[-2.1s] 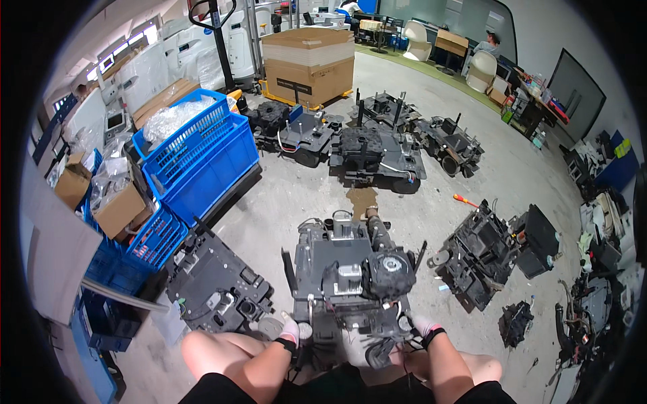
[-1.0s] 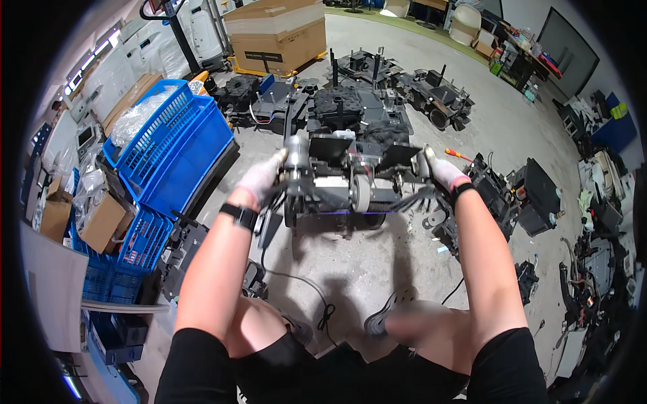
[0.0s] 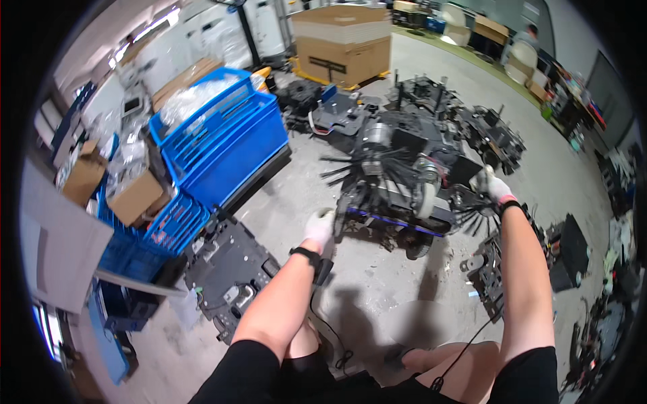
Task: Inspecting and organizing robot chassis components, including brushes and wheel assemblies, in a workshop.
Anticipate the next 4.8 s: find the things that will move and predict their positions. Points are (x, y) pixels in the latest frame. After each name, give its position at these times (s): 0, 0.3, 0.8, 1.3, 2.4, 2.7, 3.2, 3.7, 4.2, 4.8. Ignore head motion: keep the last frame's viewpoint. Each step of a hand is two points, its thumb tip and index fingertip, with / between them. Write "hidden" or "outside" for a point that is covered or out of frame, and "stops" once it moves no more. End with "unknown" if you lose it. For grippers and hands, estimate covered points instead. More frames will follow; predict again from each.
black robot chassis with side brushes: (399, 187) (407, 186) (412, 189) (418, 187) (403, 186) (408, 183) (402, 178) stops
left hand: (328, 207)/(330, 210) (353, 201)/(359, 193) (349, 205)/(360, 199) (358, 211)/(365, 201) (332, 189)/(332, 181) (345, 188)/(340, 179) (337, 202)/(334, 177) (341, 187)/(337, 178) (338, 184)/(333, 179) (333, 188)/(330, 181)
right hand: (483, 162)/(480, 176) (497, 166)/(493, 184) (502, 166)/(496, 184) (505, 165)/(497, 180) (458, 244)/(454, 241) (447, 224)/(439, 216) (447, 211)/(442, 205) (432, 229)/(434, 224) (444, 230)/(440, 228) (435, 236)/(441, 231)

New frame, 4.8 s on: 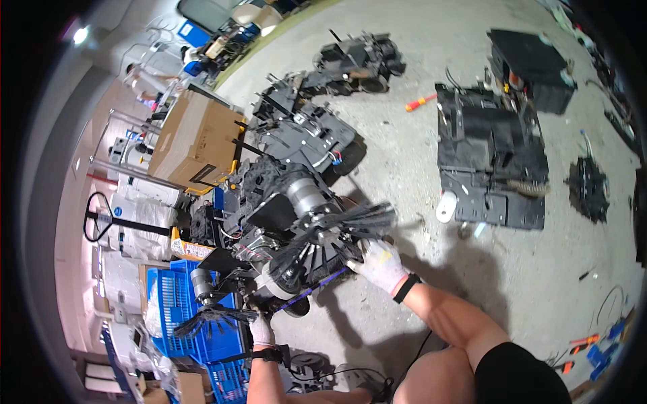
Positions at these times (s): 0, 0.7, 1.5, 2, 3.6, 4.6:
left hand: (253, 303)/(251, 295) (273, 307)/(273, 300) (257, 300)/(254, 294) (249, 301)/(248, 292) (264, 311)/(245, 295) (268, 308)/(252, 295)
right hand: (352, 263)/(357, 249) (367, 255)/(365, 251) (347, 266)/(358, 232) (358, 245)/(357, 236) (353, 265)/(352, 251) (345, 260)/(348, 247)

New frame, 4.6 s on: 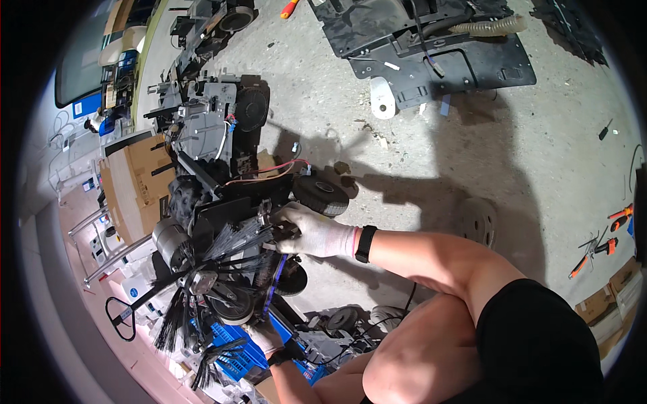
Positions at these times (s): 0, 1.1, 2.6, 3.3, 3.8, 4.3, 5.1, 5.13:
black robot chassis with side brushes: (238, 258) (234, 266) (232, 260) (231, 259) (234, 254) (239, 246) (248, 235) (249, 233)
left hand: (262, 312)/(244, 306) (266, 312)/(255, 307) (266, 310)/(246, 305) (266, 311)/(245, 307) (266, 311)/(243, 311) (250, 314)/(247, 306) (257, 293)/(264, 286) (257, 292)/(265, 286)
right hand: (279, 246)/(279, 225) (285, 249)/(274, 225) (280, 224)/(280, 219) (289, 238)/(280, 213) (287, 218)/(282, 203) (326, 149)/(316, 157) (330, 229)/(338, 223) (318, 246)/(328, 237)

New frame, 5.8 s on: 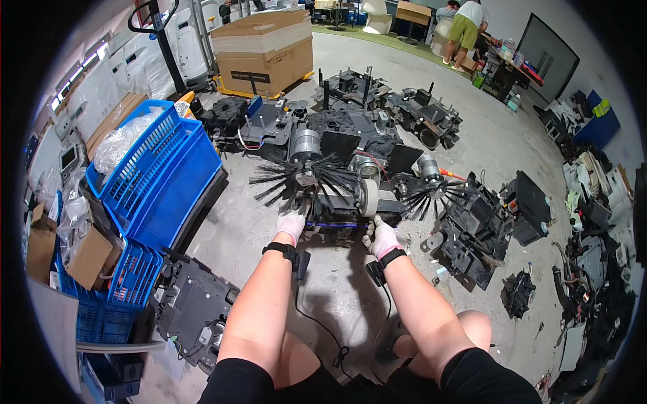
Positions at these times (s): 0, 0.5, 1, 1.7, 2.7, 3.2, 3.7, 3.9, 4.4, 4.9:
dirty roller brush: (339, 218) (336, 220) (346, 223) (343, 225) (344, 222) (347, 232) (346, 234) (344, 234) (347, 225) (347, 224)
left hand: (308, 207)/(304, 204) (302, 207)/(297, 208) (297, 213)/(285, 209) (282, 224)/(282, 214) (286, 215)/(281, 212) (307, 232)/(294, 221) (314, 231)/(294, 217) (314, 232)/(292, 219) (312, 231)/(293, 218) (308, 228)/(293, 214)
right hand: (377, 214)/(371, 218) (374, 215)/(372, 223) (405, 227)/(397, 227) (387, 230)/(389, 230) (387, 227)/(389, 228) (392, 228)/(393, 230) (386, 231)/(387, 231) (385, 232)/(387, 233) (385, 236)/(388, 237) (375, 236)/(381, 230)

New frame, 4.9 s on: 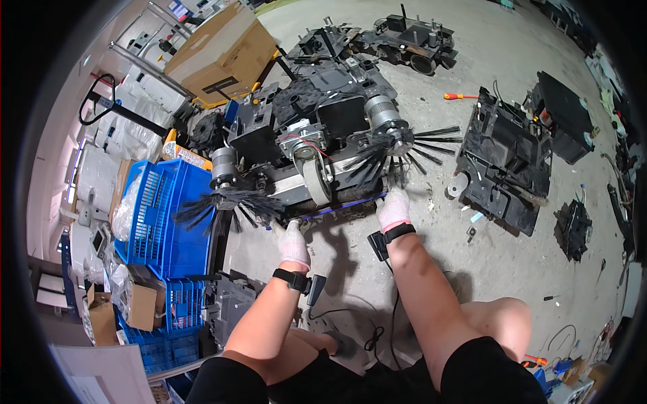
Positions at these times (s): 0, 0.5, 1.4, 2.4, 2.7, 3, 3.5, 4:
dirty roller brush: (339, 202) (342, 198) (345, 201) (386, 195) (415, 175) (379, 191) (375, 196) (398, 186)
left hand: (293, 222)/(276, 213) (293, 220)/(273, 211) (292, 224)/(286, 214) (301, 226)/(292, 215) (338, 217)/(325, 203) (348, 215)/(339, 205) (326, 221)/(326, 210) (332, 215)/(333, 208)
right hand: (378, 202)/(384, 194) (378, 200)/(381, 191) (387, 180)/(391, 180) (418, 166)/(423, 164) (431, 164)/(432, 164) (398, 149)/(391, 153) (392, 158)/(392, 161) (398, 157)/(404, 161)

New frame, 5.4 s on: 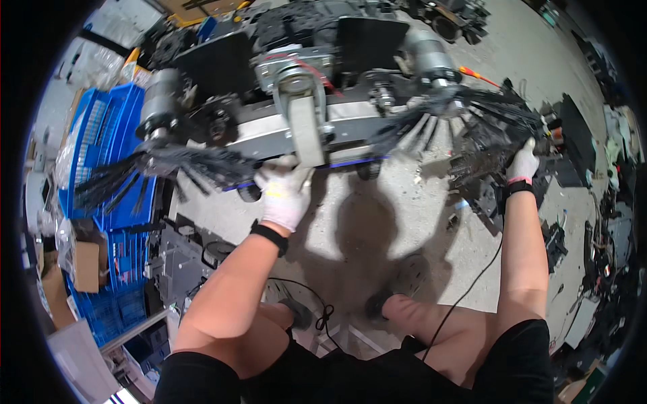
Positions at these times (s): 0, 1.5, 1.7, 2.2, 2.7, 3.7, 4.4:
black robot chassis with side brushes: (301, 116) (285, 190) (285, 190) (285, 190) (285, 190) (285, 190) (292, 142)
dirty roller brush: (485, 162) (482, 369) hidden hidden hidden hidden hidden
left hand: (306, 177)/(306, 170) (262, 179)/(246, 160) (259, 178)/(245, 161) (246, 161)/(245, 153) (223, 176)/(229, 184) (216, 264)/(219, 247) (246, 188)/(251, 182)
right hand: (532, 136)/(522, 141) (501, 370)/(506, 372) unknown

